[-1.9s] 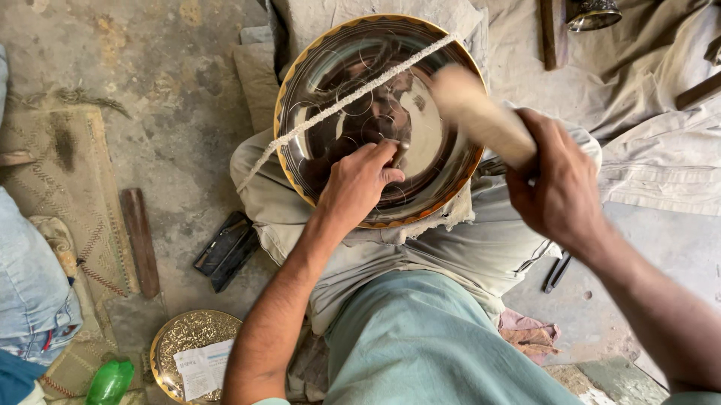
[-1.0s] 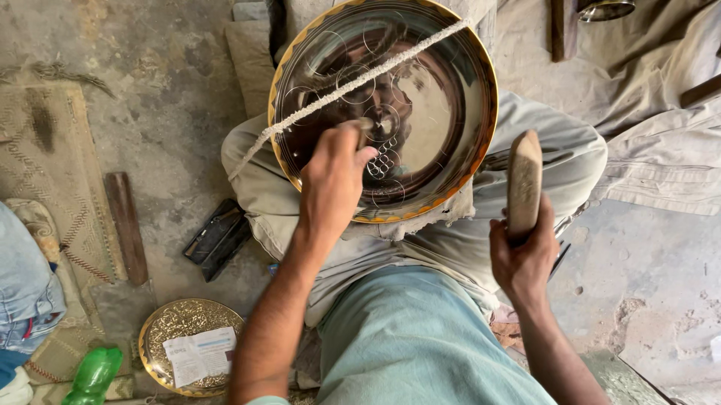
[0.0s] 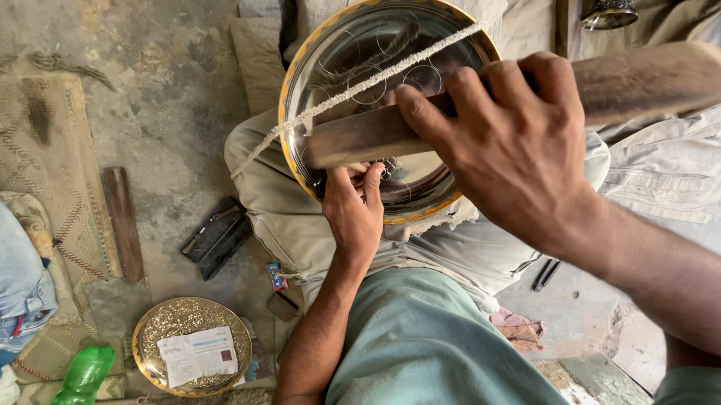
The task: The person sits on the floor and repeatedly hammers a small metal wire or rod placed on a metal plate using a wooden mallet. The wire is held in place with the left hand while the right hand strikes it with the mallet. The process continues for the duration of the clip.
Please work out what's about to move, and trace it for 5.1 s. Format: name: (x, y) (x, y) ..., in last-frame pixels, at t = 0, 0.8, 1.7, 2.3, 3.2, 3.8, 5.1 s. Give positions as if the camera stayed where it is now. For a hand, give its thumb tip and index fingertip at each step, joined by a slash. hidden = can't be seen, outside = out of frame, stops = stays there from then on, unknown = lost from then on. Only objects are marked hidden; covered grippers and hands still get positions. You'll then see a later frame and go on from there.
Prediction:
wooden mallet stick: (513, 106) (481, 168) (537, 198) (511, 161) (456, 121) (529, 165) (532, 206)
small metal chisel: (358, 169) (321, 157) (440, 168) (405, 145) (366, 158) (421, 151) (440, 155)
left hand: (380, 166)/(364, 169) (357, 156)/(335, 143) (418, 177)/(434, 159) (414, 169)/(410, 143) (390, 158)/(374, 160) (421, 172)/(425, 147) (430, 172)/(443, 143)
right hand: (429, 114)/(401, 85) (486, 168)/(487, 133) (507, 228)/(538, 203) (522, 184)/(521, 144) (479, 129)/(447, 72) (536, 178)/(537, 131) (527, 234)/(559, 201)

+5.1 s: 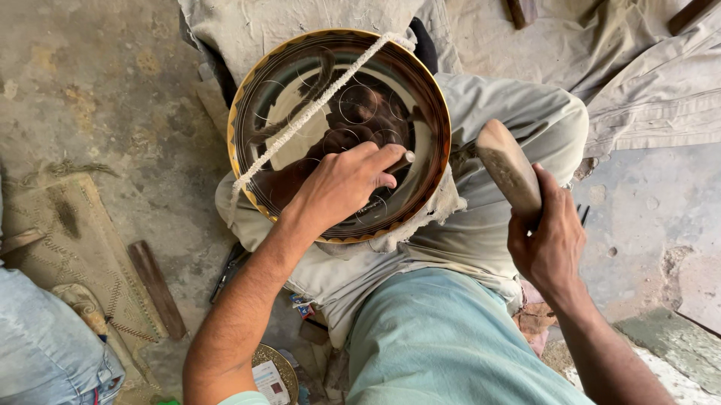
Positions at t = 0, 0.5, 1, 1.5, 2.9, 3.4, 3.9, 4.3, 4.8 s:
wooden mallet stick: (516, 182) (491, 173) (490, 130) (451, 122) (510, 153) (525, 152) (506, 129) (464, 99) (454, 117)
small metal chisel: (400, 161) (397, 157) (366, 157) (332, 184) (389, 160) (387, 148) (399, 150) (365, 148) (340, 166)
left hand: (396, 180)/(399, 149) (387, 172)/(399, 155) (380, 171)/(366, 149) (355, 178)/(343, 182) (388, 175)/(385, 154) (394, 165)/(389, 135) (390, 163)/(396, 139) (380, 163)/(366, 138) (361, 170)/(346, 166)
right hand: (520, 210)/(540, 170) (503, 182)/(499, 142) (492, 136)/(472, 100) (450, 113)/(417, 75) (516, 162)/(498, 121) (536, 169)/(538, 126) (507, 152)/(530, 101) (483, 126)/(478, 73) (454, 116)/(422, 85)

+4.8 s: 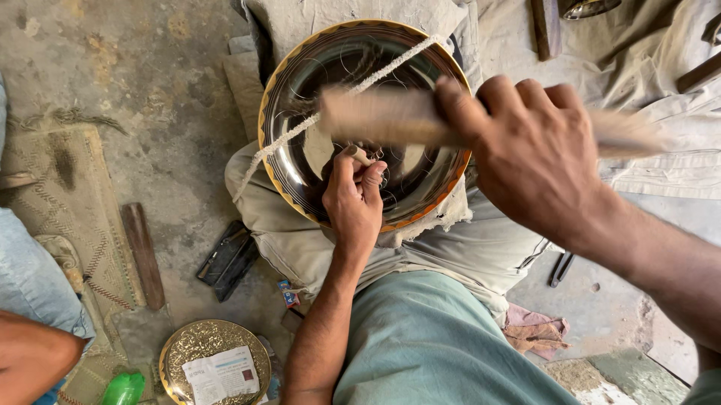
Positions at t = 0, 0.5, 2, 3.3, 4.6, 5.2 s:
wooden mallet stick: (484, 124) (406, 130) (576, 126) (506, 116) (525, 81) (499, 143)
small metal chisel: (360, 156) (346, 171) (418, 139) (352, 185) (366, 153) (359, 126)
left hand: (381, 163)/(366, 157) (371, 165)/(353, 164) (402, 157)/(413, 129) (367, 169)/(357, 167) (386, 156)/(374, 151) (384, 128)/(369, 126)
right hand: (485, 123)/(460, 88) (433, 137)/(410, 78) (527, 168)/(568, 126) (396, 157)/(361, 111) (441, 109)/(408, 71) (503, 159)/(516, 118)

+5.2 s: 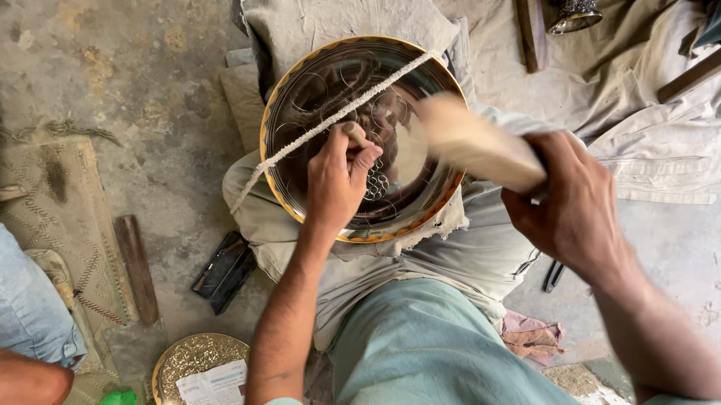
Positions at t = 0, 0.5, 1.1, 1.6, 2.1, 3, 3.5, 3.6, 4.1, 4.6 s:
wooden mallet stick: (496, 153) (545, 153) (523, 154) (483, 156) (468, 127) (512, 205) (513, 204) (510, 202) (457, 116) (495, 162)
small metal chisel: (358, 137) (415, 152) (411, 152) (343, 71) (367, 98) (404, 141) (417, 157) (416, 162) (367, 136) (384, 154)
left hand: (383, 140)/(368, 138) (400, 174)/(411, 142) (402, 172)/(410, 144) (365, 81)/(350, 62) outside (399, 170)/(403, 134) (390, 165)/(401, 149) (386, 166)/(405, 153) (384, 157)/(372, 140) (375, 152)/(359, 134)
right hand: (499, 169)/(511, 130) (499, 194)/(526, 167) (507, 197)/(526, 179) (445, 199)/(464, 165) (436, 156)/(453, 125) (480, 249)/(510, 214) (476, 243)/(503, 211) (476, 235)/(507, 200) (487, 166)/(485, 106) (477, 159)/(460, 128)

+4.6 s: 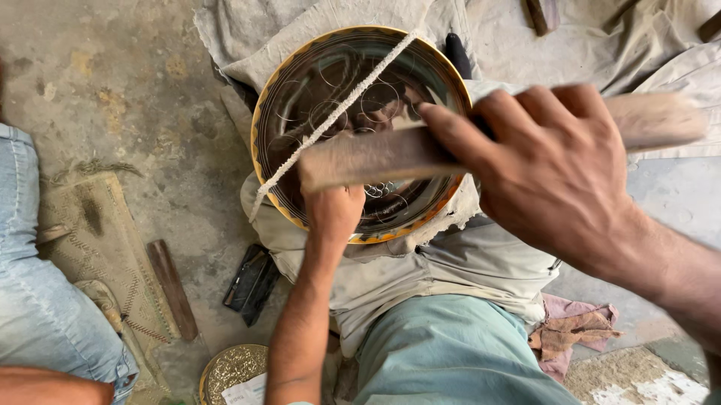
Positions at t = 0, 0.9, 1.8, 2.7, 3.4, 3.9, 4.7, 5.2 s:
wooden mallet stick: (496, 142) (482, 232) (479, 119) (481, 137) (496, 232) (527, 153) (474, 149) (474, 160)
small metal chisel: (380, 150) (414, 176) (374, 139) (382, 142) (409, 189) (392, 152) (330, 184) (386, 154)
left hand: (369, 149)/(350, 133) (394, 172)/(405, 174) (379, 162)/(374, 136) (388, 169)/(383, 139) (386, 183)/(397, 180) (372, 166)/(385, 151) (352, 157)/(343, 156) (378, 171)/(387, 148)
right hand: (476, 141)/(450, 110) (461, 250)/(490, 229) (494, 170)/(509, 124) (475, 200)/(505, 175) (466, 242)/(492, 235) (473, 200)/(500, 183) (462, 149)/(471, 123) (495, 225)/(510, 168)

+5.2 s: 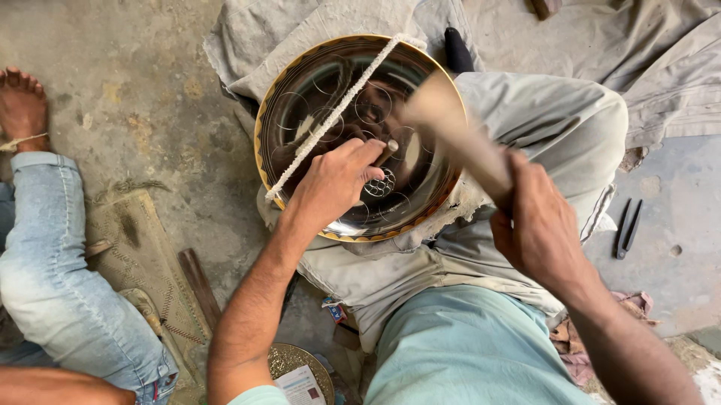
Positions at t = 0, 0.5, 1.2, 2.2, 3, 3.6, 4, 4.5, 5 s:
wooden mallet stick: (471, 152) (502, 203) (453, 120) (476, 189) (479, 131) (424, 121) (421, 82) (467, 165) (498, 194)
small metal chisel: (385, 153) (407, 184) (344, 168) (390, 166) (352, 169) (341, 169) (350, 165) (390, 170) (352, 168)
left hand: (378, 170)/(386, 147) (379, 189)/(395, 178) (363, 172)/(344, 166) (377, 178)/(389, 164) (368, 175)/(351, 164) (367, 176)/(352, 178) (369, 173)/(352, 162) (374, 182)/(387, 166) (364, 177)/(364, 159)
right hand: (498, 214)/(507, 156) (490, 242)/(512, 200) (461, 135)/(438, 96) (494, 208)/(497, 162) (474, 144)/(463, 120) (451, 131)/(425, 80) (477, 148)/(466, 81) (500, 193)/(490, 145) (495, 228)/(512, 188)

